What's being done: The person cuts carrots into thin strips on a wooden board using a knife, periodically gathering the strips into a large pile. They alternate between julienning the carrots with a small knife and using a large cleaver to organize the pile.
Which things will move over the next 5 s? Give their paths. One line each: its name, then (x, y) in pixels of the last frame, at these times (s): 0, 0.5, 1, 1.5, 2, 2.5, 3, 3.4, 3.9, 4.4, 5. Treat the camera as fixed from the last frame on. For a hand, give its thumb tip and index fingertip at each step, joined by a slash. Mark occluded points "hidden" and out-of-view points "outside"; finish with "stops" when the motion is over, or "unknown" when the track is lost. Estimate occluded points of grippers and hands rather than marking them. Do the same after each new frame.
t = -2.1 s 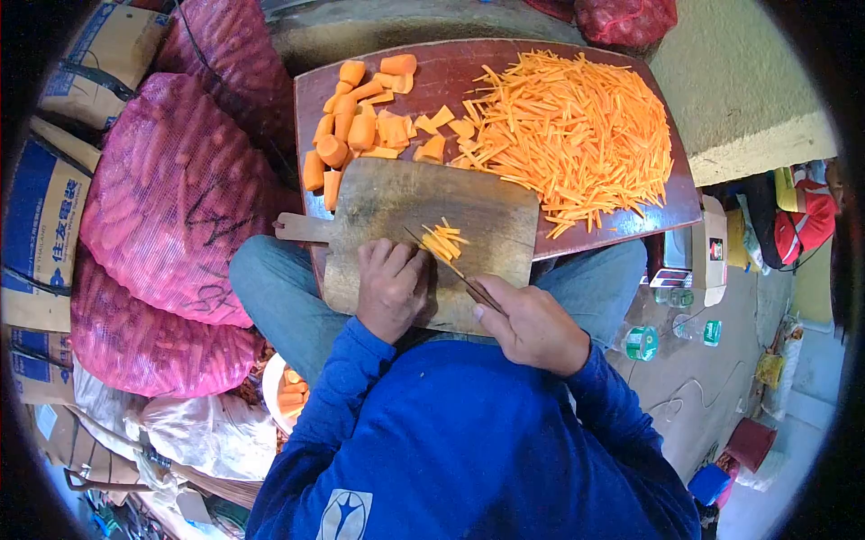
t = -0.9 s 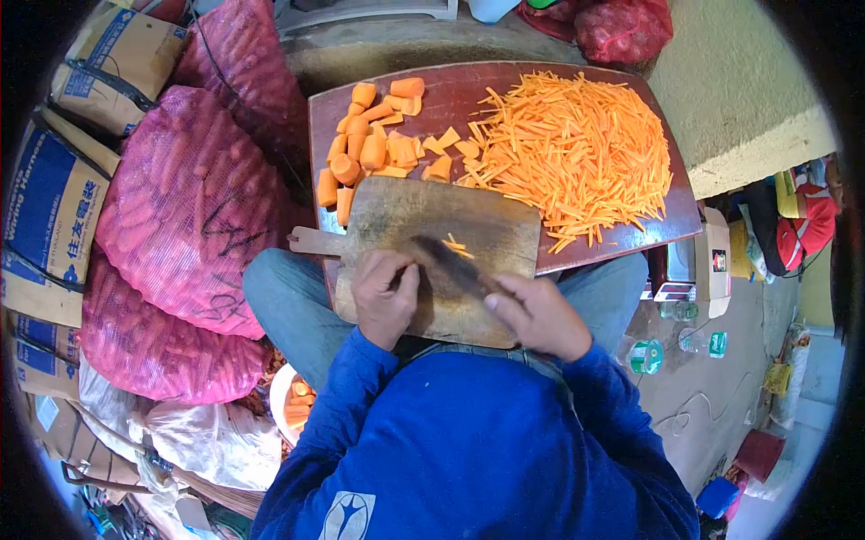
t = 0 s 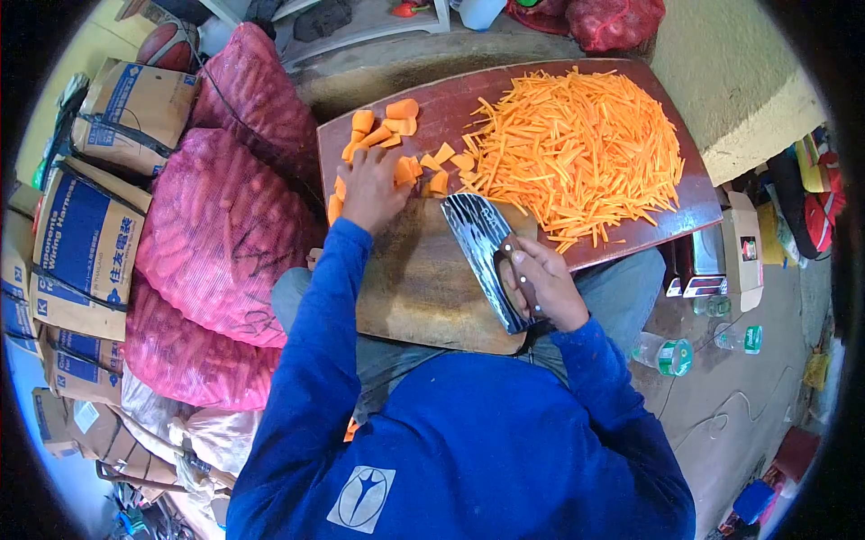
cleaver with wooden handle: (493, 259) (493, 259) (491, 259) (479, 293) (457, 267) (452, 267) (446, 267) (451, 273) (456, 283) (452, 287) (464, 289)
stack of carrot slices: hidden (408, 166) (449, 268) (446, 268) (443, 262) (442, 261) (441, 261) (442, 262) (445, 266) stops
left hand: (405, 179)/(400, 154) (417, 174)/(409, 148) (458, 286)/(446, 264) (443, 291)/(447, 265) (443, 290)/(447, 266) (441, 288)/(445, 268) (438, 287)/(443, 268) (436, 291)/(442, 269) (434, 295)/(438, 269) (438, 295)/(439, 272) (415, 266)/(414, 267)
right hand: (513, 253)/(497, 253) (512, 250)/(496, 250) (507, 253)/(495, 255) (497, 339)/(495, 303) (472, 301)/(471, 273) (467, 301)/(466, 272) (460, 300)/(460, 271) (463, 308)/(466, 281) (468, 319)/(470, 286) (467, 321)/(467, 294) (475, 327)/(475, 305)

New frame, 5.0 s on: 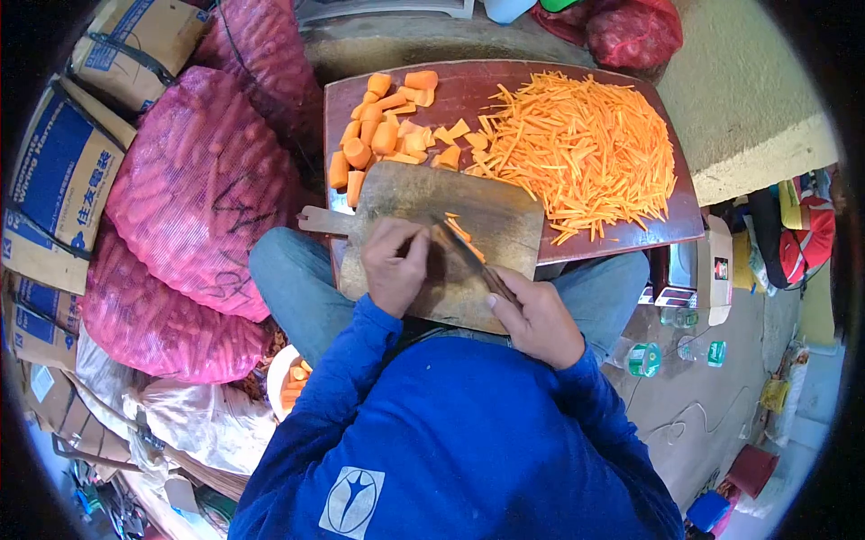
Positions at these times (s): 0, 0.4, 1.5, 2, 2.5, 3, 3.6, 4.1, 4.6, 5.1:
cleaver with wooden handle: (476, 262) (530, 204) (519, 250) (550, 193) (596, 160) (483, 249) (486, 262) (486, 262) (480, 258) (509, 211)
left hand: (426, 233)/(425, 234) (428, 233)/(427, 233) (514, 215)/(512, 164) (504, 184)/(494, 157) (501, 196)/(497, 174) (445, 223)/(439, 204) (441, 231)/(439, 211) (442, 230)/(440, 212) (443, 229)/(438, 210) (436, 225)/(430, 207)
right hand: (490, 300)/(489, 278) (537, 234)/(539, 215) (512, 289)/(515, 254) (566, 221)/(569, 201) (631, 157)/(609, 157) (479, 296)/(476, 267) (534, 191)/(533, 186) (506, 199)/(507, 192) (499, 274)/(500, 256) (524, 255)/(521, 218)

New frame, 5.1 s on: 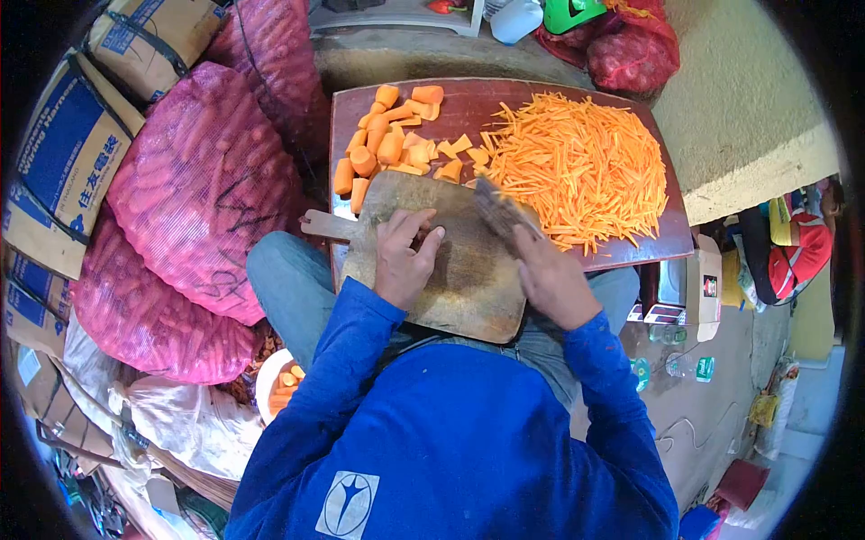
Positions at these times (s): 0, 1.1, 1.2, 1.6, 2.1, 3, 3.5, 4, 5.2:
cleaver with wooden handle: (508, 224) (555, 195) (561, 189) (584, 193) (567, 229) (512, 255) (514, 253) (499, 255) (458, 254)
stack of carrot slices: hidden hidden hidden hidden hidden (411, 145) (437, 167) (451, 250) (441, 256)
left hand: (437, 234)/(433, 217) (511, 170)/(502, 156) (533, 146)/(540, 145) (555, 141)/(563, 142) (517, 149)/(527, 130) (412, 156)/(410, 140) (443, 161)/(427, 160) (449, 276)/(442, 250) (441, 276)/(449, 253)
right hand: (521, 266)/(519, 230) (588, 206)/(568, 194) (599, 199)/(580, 192) (616, 207)/(599, 191) (579, 265)/(578, 237) (526, 288)/(525, 258) (531, 282)/(529, 256) (518, 291)/(513, 254) (478, 290)/(479, 260)

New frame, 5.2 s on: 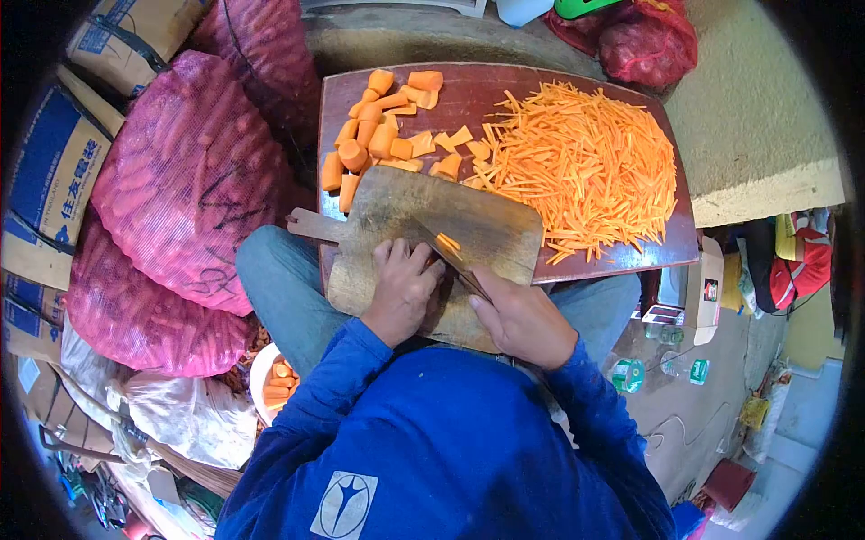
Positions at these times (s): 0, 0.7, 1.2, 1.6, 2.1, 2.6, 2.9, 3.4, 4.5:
cleaver with wooden handle: (453, 263) (445, 266) (444, 276) (446, 279) (442, 277) (438, 273) (439, 272) (452, 269) (468, 158)
left hand: (435, 284)/(444, 259) (428, 284)/(435, 262) (427, 285)/(436, 259) (424, 285)/(430, 261) (418, 283)/(421, 267) (421, 283)/(421, 266) (422, 282)/(420, 267) (416, 270)/(414, 265) (423, 264)/(415, 269)
right hand: (473, 305)/(475, 271) (464, 310)/(464, 274) (467, 323)/(468, 286) (470, 326)/(468, 294) (463, 320)/(462, 287) (458, 312)/(455, 281) (456, 310)/(455, 278) (473, 305)/(468, 277) (485, 178)/(483, 167)

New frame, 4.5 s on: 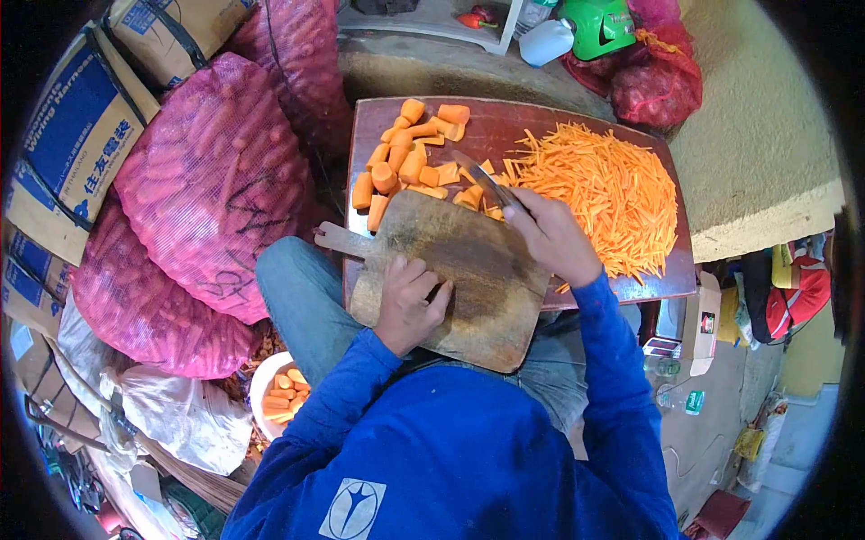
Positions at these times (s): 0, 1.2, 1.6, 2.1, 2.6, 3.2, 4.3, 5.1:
cleaver with wooden handle: (495, 189) (535, 306) (510, 300) (480, 301) (469, 284) (463, 289) (447, 279) (456, 291)
left hand: (444, 285)/(437, 288) (448, 283)/(450, 259) (452, 295)/(454, 262) (442, 302)/(460, 277) (448, 302)/(456, 280) (442, 300)/(447, 282) (433, 298)/(437, 279) (434, 299)/(433, 284)
right hand: (509, 209)/(507, 199) (559, 341)/(550, 319) (524, 326)/(520, 306) (496, 345)/(498, 309) (481, 319)/(479, 287) (474, 320)/(479, 294) (463, 314)/(465, 286) (467, 323)/(469, 298)

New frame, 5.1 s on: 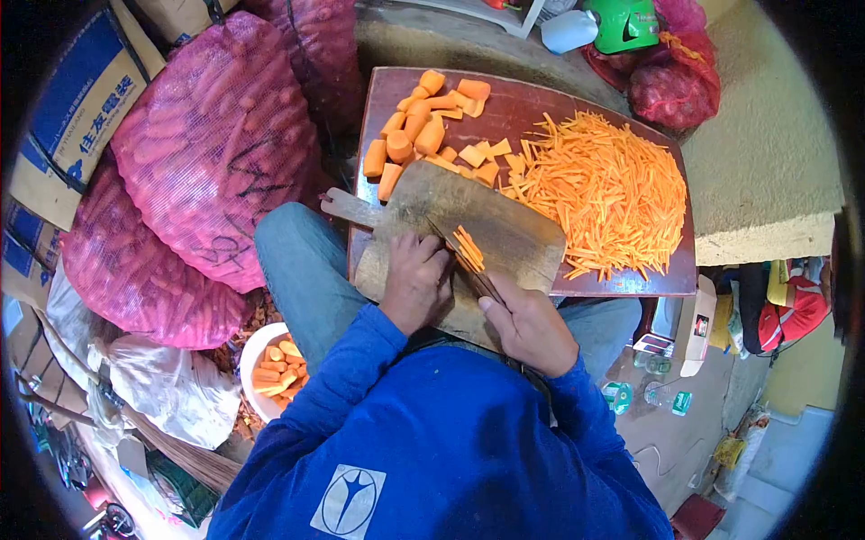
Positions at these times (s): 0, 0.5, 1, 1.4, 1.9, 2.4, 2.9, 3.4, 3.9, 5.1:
cleaver with wooden handle: (470, 269) (460, 261) (478, 271) (487, 275) (471, 272) (485, 268) (476, 281) (557, 226) (532, 242) (517, 266)
left hand: (444, 275)/(445, 259) (446, 276)/(448, 260) (442, 257)/(440, 252) (449, 261)/(448, 250) (449, 263)/(450, 250) (450, 258)/(451, 246) (433, 241)/(435, 233) (445, 251)/(445, 244) (451, 250)/(450, 244) (453, 254)/(453, 247)
right hand: (480, 302)/(483, 277) (476, 293)/(474, 268) (493, 303)/(486, 284) (495, 305)/(493, 283) (478, 303)/(482, 284) (493, 306)/(491, 279) (486, 308)/(480, 295) (561, 247)/(563, 226) (540, 283)/(552, 252) (550, 241)/(549, 237)

